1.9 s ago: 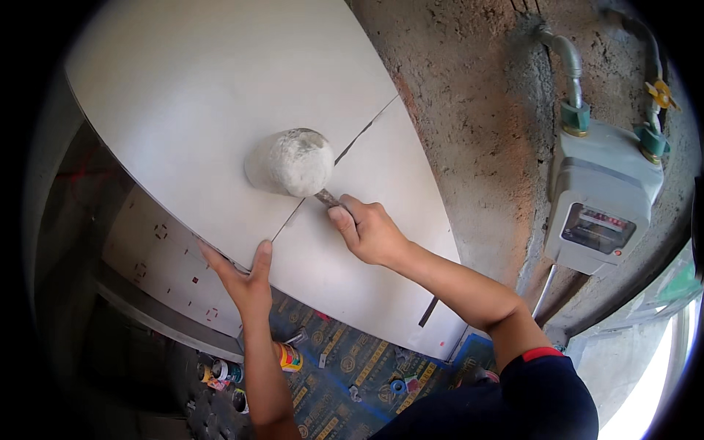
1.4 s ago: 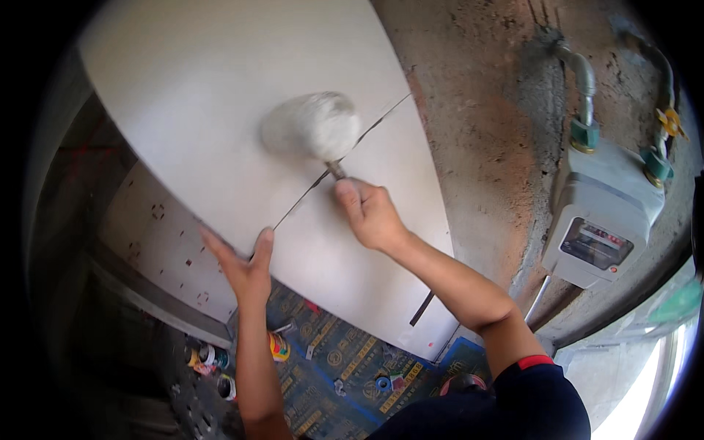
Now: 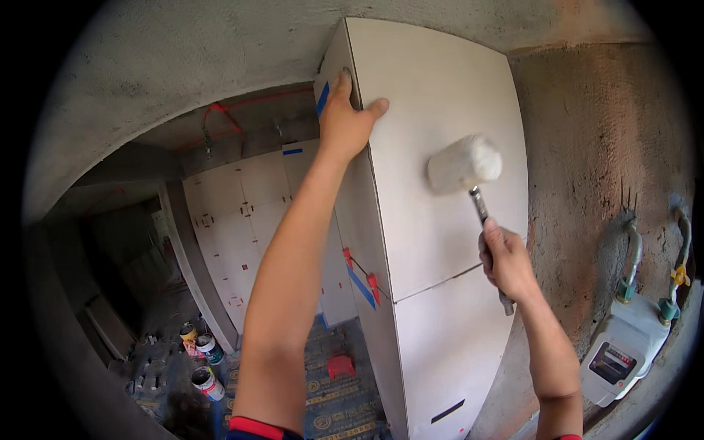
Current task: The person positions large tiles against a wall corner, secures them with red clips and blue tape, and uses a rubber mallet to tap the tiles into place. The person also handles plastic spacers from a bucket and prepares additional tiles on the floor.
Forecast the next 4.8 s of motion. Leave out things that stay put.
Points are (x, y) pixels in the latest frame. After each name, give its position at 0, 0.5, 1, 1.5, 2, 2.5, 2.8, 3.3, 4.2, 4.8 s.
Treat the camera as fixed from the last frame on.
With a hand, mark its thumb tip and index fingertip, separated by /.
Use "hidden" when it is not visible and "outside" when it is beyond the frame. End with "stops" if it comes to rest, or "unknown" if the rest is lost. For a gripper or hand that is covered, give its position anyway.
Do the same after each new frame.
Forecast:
white rubber mallet: (474, 188) (473, 98) (498, 85) (502, 168) (483, 271) (477, 248) (516, 239) (524, 230) (502, 131) (535, 251)
left hand: (385, 103)/(347, 74) (387, 99)/(350, 72) (385, 98)/(348, 69) (399, 171)/(359, 131) (410, 287)/(367, 232) (399, 250)/(359, 208) (410, 237)/(370, 193) (402, 171)/(352, 135) (385, 110)/(352, 84) (407, 288)/(366, 238)
right hand: (495, 218)/(489, 255) (498, 121)/(488, 156) (507, 116)/(495, 156) (501, 196)/(497, 227) (499, 296)/(488, 313) (488, 273)/(477, 300) (514, 260)/(496, 281) (529, 248)/(521, 276) (507, 149)/(503, 178) (537, 279)/(519, 307)

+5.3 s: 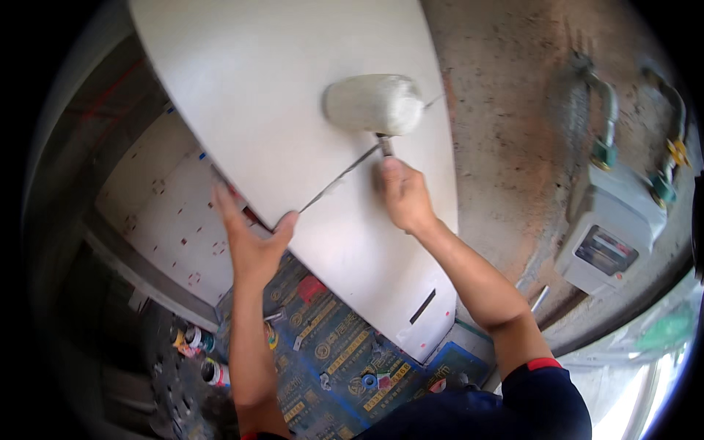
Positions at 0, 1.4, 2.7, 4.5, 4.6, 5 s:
white rubber mallet: (382, 133) (505, 378) hidden hidden hidden (319, 334)
left hand: (286, 218)/(219, 183) (447, 171)/(448, 136) (421, 340)/(419, 341) (323, 369)/(323, 369) (323, 366)/(323, 366) (324, 321)/(325, 317)
right hand: (390, 158)/(388, 185) (506, 381)/(509, 392) (458, 306)/(459, 312) (360, 366)/(362, 363) (360, 366)/(362, 363) (335, 359)/(340, 355)

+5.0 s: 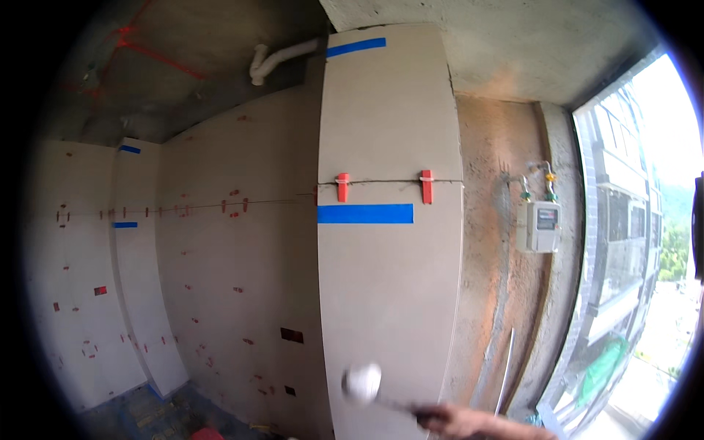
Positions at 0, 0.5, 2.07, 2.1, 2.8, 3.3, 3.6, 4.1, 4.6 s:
white rubber mallet: (381, 399) (402, 66) hidden hidden outside stops
left hand: outside (404, 245)/(395, 202) outside unknown
right hand: (420, 417)/(415, 418) (423, 112)/(423, 91) unknown

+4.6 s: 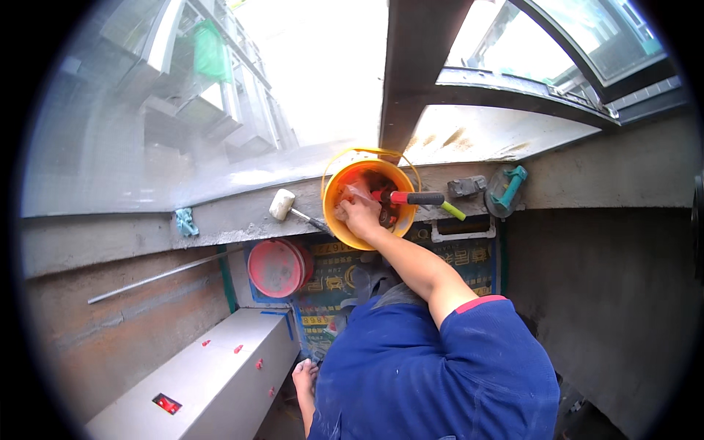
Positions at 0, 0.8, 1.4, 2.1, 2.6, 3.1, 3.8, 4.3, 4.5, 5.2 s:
clear and orange plastic bag of clips: (353, 199) (476, 255) (476, 258) (435, 243) (345, 217) hidden hidden hidden hidden hidden
red tile leveling wedge: hidden hidden hidden hidden (268, 253) (239, 377) hidden hidden hidden hidden
red tile leveling wedge: hidden hidden hidden hidden (279, 275) (271, 373) outside outside outside outside
left hand: (308, 359)/(310, 360) (374, 239)/(373, 238) (379, 231)/(372, 228) (355, 197)/(350, 191) (261, 261)/(257, 261) (251, 385)/(241, 389) outside outside outside outside
right hand: (347, 212)/(346, 204) (468, 283)/(473, 266) (466, 284)/(471, 266) (426, 278)/(431, 256) (361, 228)/(360, 207) (231, 365)/(239, 361) unknown

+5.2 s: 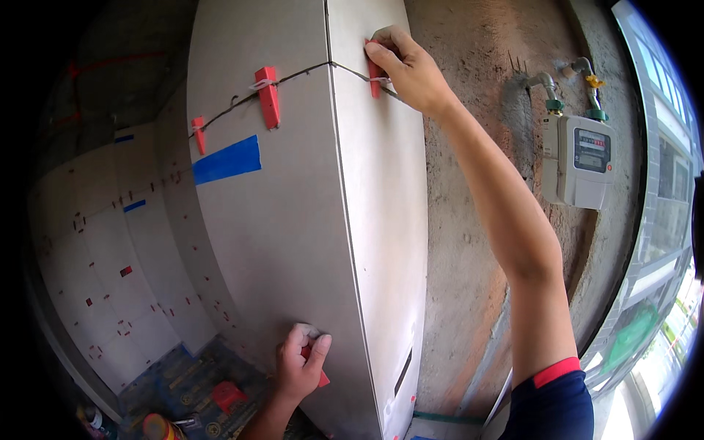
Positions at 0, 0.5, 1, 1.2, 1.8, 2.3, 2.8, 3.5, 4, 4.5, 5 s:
red tile leveling wedge: (375, 73) (383, 66) (398, 67) (405, 68) (361, 85) stops
red tile leveling wedge: (316, 368) hidden hidden hidden (359, 325) (456, 118) (411, 90) (414, 109) (416, 111) (412, 111) (407, 112)
left hand: (325, 338)/(318, 341) (340, 336)/(329, 334) (341, 334)/(328, 335) (345, 333)/(338, 325) (374, 337)/(353, 308) (365, 279)/(327, 208) (357, 285)/(319, 212) (372, 288)/(326, 218) (359, 280)/(324, 207) (364, 282)/(329, 212) (371, 283)/(335, 213)
right hand: (373, 46)/(375, 49) (398, 51)/(392, 43) (373, 43)/(389, 56) (434, 51)/(433, 35) (378, 346)/(383, 331) (460, 107)/(464, 107) (410, 79)/(413, 79) (416, 77)/(416, 83) (417, 81)/(419, 91) (395, 67)/(388, 51) (372, 65)/(378, 45)

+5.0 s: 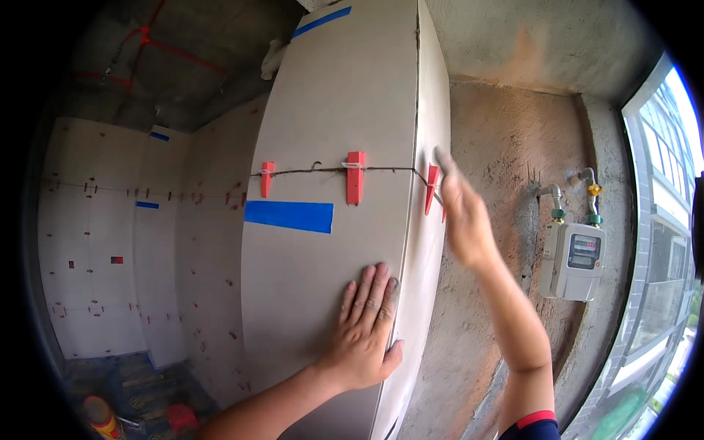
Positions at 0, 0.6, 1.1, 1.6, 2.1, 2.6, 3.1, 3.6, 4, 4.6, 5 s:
left hand: (401, 343)/(391, 282) (405, 352)/(399, 287) (404, 367)/(395, 293) (358, 404)/(335, 332) (397, 176)/(369, 131) (399, 175)/(374, 134) outside unknown
right hand: (450, 179)/(447, 156) (472, 65)/(461, 82) (449, 85)/(434, 102) (475, 96)/(443, 117) outside unknown

